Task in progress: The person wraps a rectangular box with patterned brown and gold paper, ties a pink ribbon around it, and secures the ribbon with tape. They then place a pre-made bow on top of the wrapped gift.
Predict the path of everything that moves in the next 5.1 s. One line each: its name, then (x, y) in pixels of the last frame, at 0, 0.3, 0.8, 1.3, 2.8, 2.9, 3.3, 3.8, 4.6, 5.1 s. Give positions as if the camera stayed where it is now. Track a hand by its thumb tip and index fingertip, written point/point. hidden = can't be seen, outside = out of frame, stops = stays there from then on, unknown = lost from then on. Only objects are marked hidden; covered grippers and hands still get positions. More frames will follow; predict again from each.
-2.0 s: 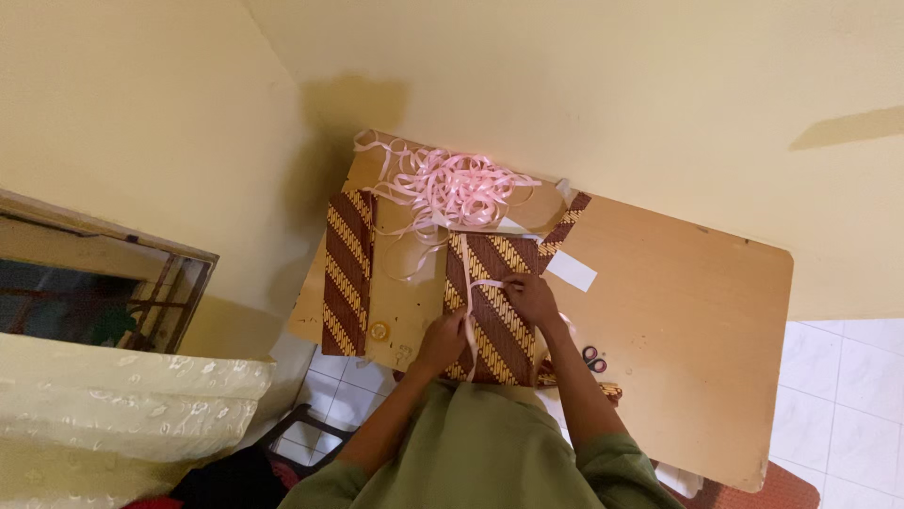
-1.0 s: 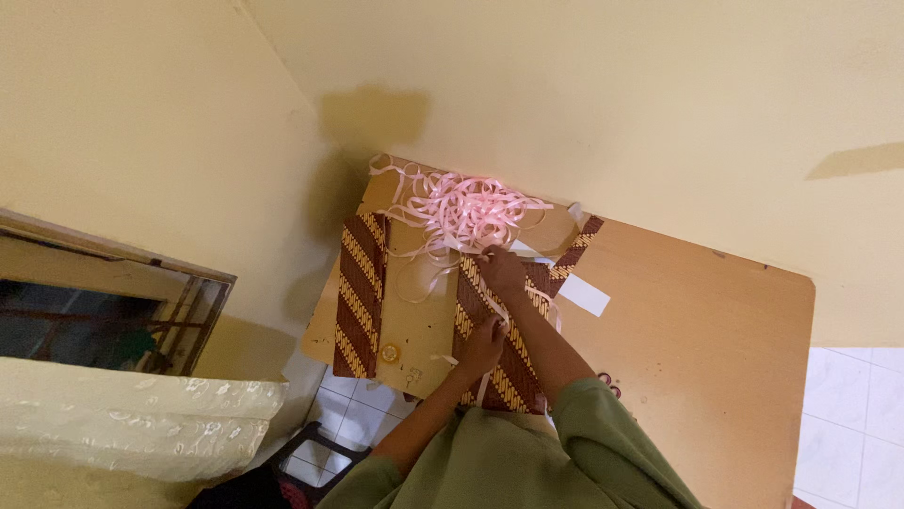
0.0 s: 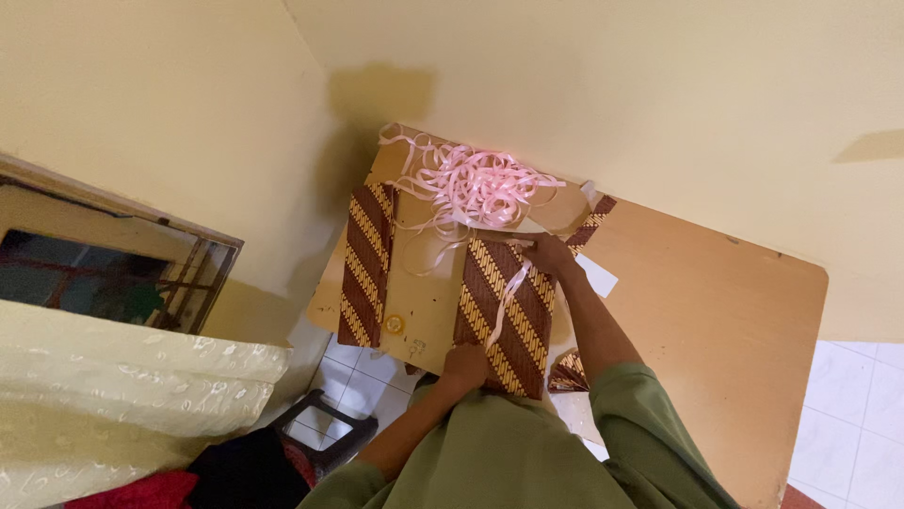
box wrapped in brown and gold paper: (504, 314) (492, 309) (476, 301) (488, 306) stops
length of pink ribbon: (507, 294) (499, 288) (493, 292) (484, 292) (482, 300) (483, 295) (479, 302) (489, 303) (483, 308) (482, 311)
left hand: (482, 366)/(475, 369) (475, 347)/(468, 346) (497, 348)/(495, 372) (457, 339)/(447, 357) (484, 313)/(480, 318) (483, 312)/(481, 318) (471, 308)/(477, 315) (486, 312)/(483, 317) (466, 311)/(462, 323) (461, 311)/(455, 318)
right hand: (520, 252)/(520, 240) (515, 245)/(518, 240) (507, 236)/(510, 228) (531, 261)/(539, 271) (501, 283)/(499, 280) (500, 292)/(498, 288) (501, 307)/(497, 309) (517, 305)/(516, 301) (500, 311)/(503, 310) (516, 317)/(518, 324)

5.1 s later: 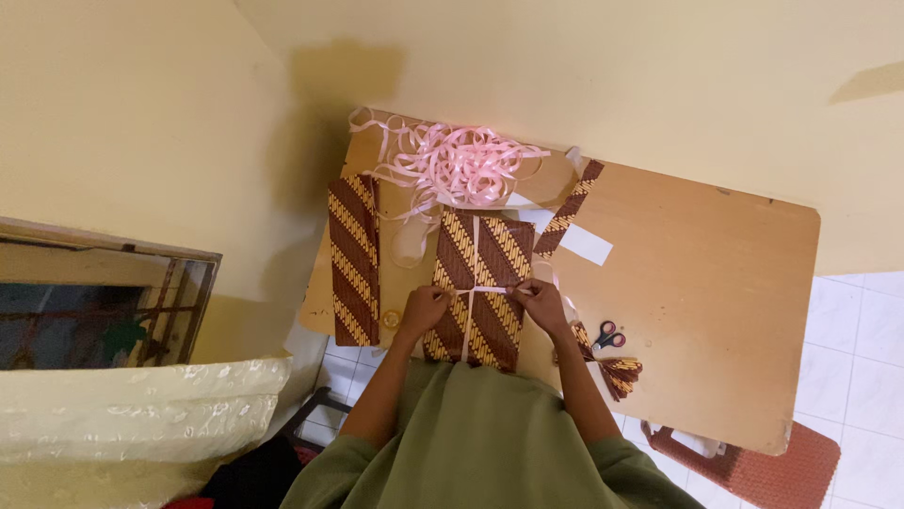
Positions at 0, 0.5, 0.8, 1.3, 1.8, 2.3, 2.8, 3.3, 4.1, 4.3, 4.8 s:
box wrapped in brown and gold paper: (479, 290) (479, 290) (479, 290) (479, 290) (479, 290) (479, 290) (479, 290) (481, 282) (510, 267) (515, 268) (509, 301)
left hand: (454, 291)/(449, 299) (470, 278)/(465, 266) (475, 282)/(472, 266) (476, 277)/(469, 253) (467, 281)/(464, 260) (457, 280)/(451, 278) (448, 280)/(434, 283) (436, 271)/(432, 287) (435, 278)/(426, 289) (437, 286)/(426, 295) (434, 304)/(433, 310)
right hand: (510, 290)/(513, 296) (530, 278)/(544, 290) (506, 234)/(509, 223) (489, 201)/(490, 200) (490, 260)/(492, 257) (516, 286)/(526, 276) (530, 292)/(532, 303) (529, 276)/(522, 279) (543, 272)/(544, 264) (543, 272)/(541, 264) (551, 261)/(540, 261)

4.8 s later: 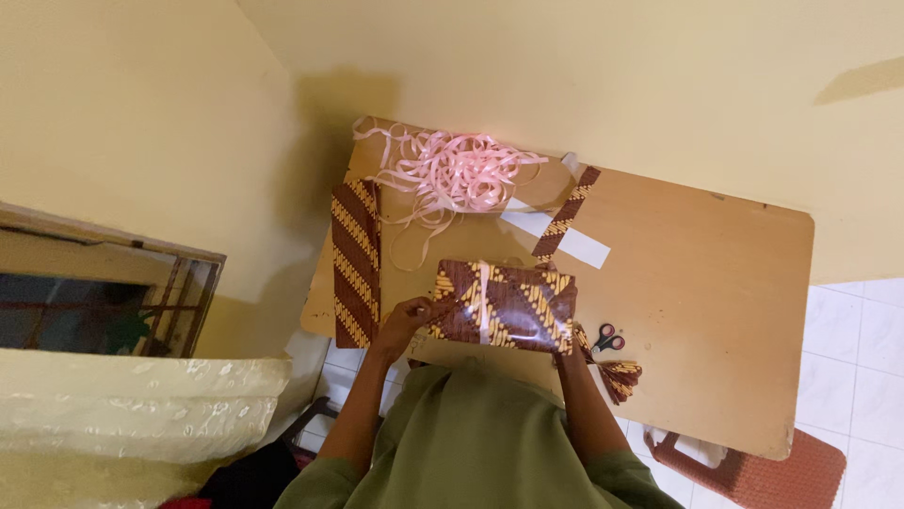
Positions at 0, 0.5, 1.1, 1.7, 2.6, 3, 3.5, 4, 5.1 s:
box wrapped in brown and gold paper: (503, 305) (480, 305) (466, 294) (473, 285) stops
length of pink ribbon: (484, 303) (464, 289) (464, 295) (465, 301) (461, 305) (478, 298) (472, 290) (471, 284) (474, 279)
left hand: (432, 312)/(431, 317) (422, 292)/(425, 288) (431, 304)/(427, 306) (431, 308)/(427, 302) (447, 318)/(445, 313) (457, 320)/(457, 306) (452, 299)/(455, 295) (462, 282)/(461, 280) (467, 278)/(463, 281)
right hand: (547, 267)/(537, 267) (534, 266)/(528, 265) (518, 287)/(525, 266) (529, 299)/(526, 296) (457, 304)/(450, 303) (422, 291)/(419, 287) (434, 293)/(425, 281) (484, 371)/(496, 373) (496, 367)/(497, 367)

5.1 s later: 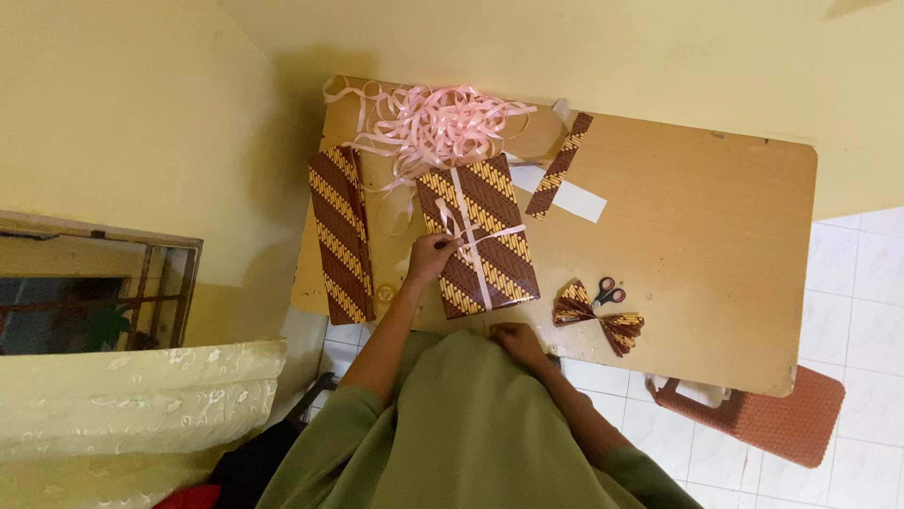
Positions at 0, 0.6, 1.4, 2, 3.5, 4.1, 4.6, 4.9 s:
left hand: (461, 241)/(458, 244) (464, 244)/(458, 247) (459, 243)/(458, 239) (458, 246)/(457, 242) (468, 276)/(459, 277) (470, 248)/(457, 234) (458, 243)/(458, 236) (451, 231)/(456, 231)
right hand: (495, 328)/(497, 328) (500, 305)/(494, 304) (457, 250)/(463, 231) (520, 212)/(528, 187) (462, 228)/(461, 226) (464, 229)/(460, 227) stops

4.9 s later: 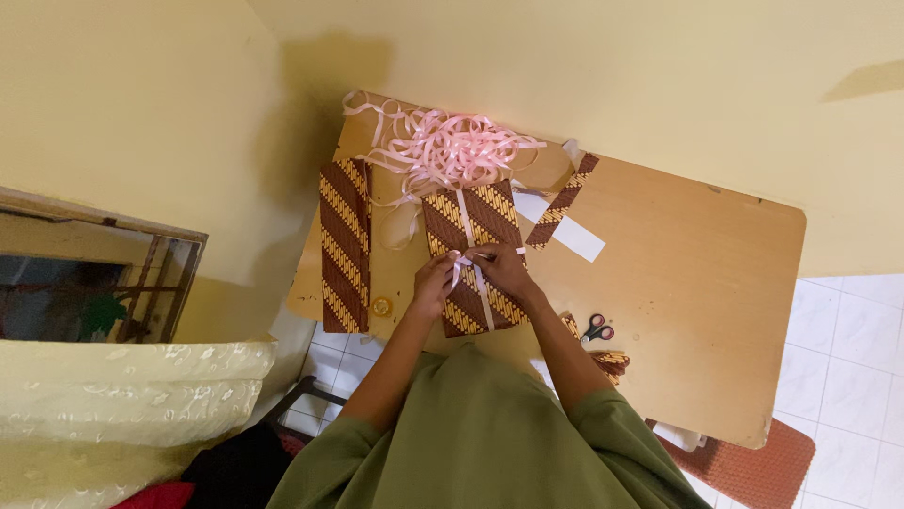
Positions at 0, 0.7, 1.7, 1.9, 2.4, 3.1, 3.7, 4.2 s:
left hand: (453, 253)/(457, 252) (424, 249)/(427, 243) (377, 268)/(366, 261) (411, 265)/(399, 241) (429, 264)/(427, 262) (469, 263)/(473, 262) (471, 259)/(472, 260) (472, 254)/(475, 248)
right hand: (470, 256)/(468, 253) (481, 256)/(479, 249) (486, 258)/(489, 254) stops

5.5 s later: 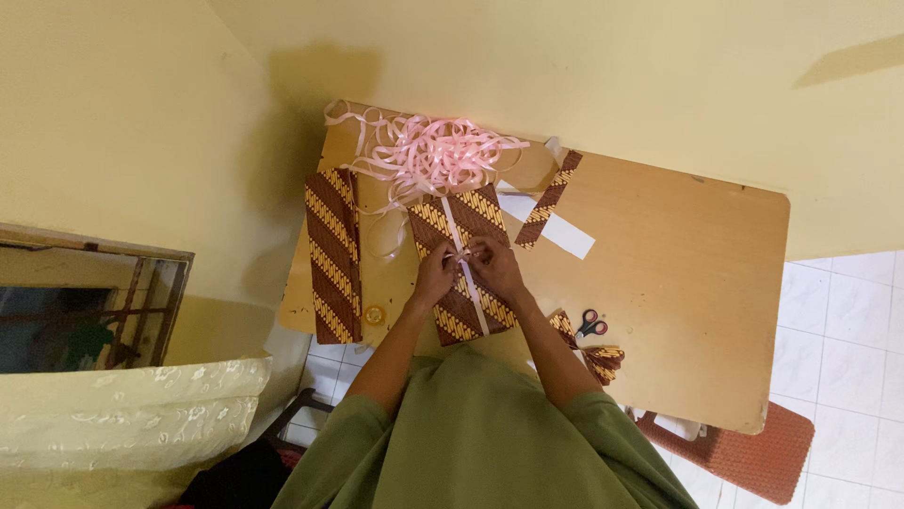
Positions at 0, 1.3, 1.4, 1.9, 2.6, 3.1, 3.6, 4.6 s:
right hand: (468, 259)/(469, 244) (457, 271)/(462, 261) (457, 271)/(461, 262) (458, 271)/(460, 256) (460, 267)/(457, 249) (460, 265)/(456, 257) (459, 270)/(458, 253) (459, 268)/(461, 262)

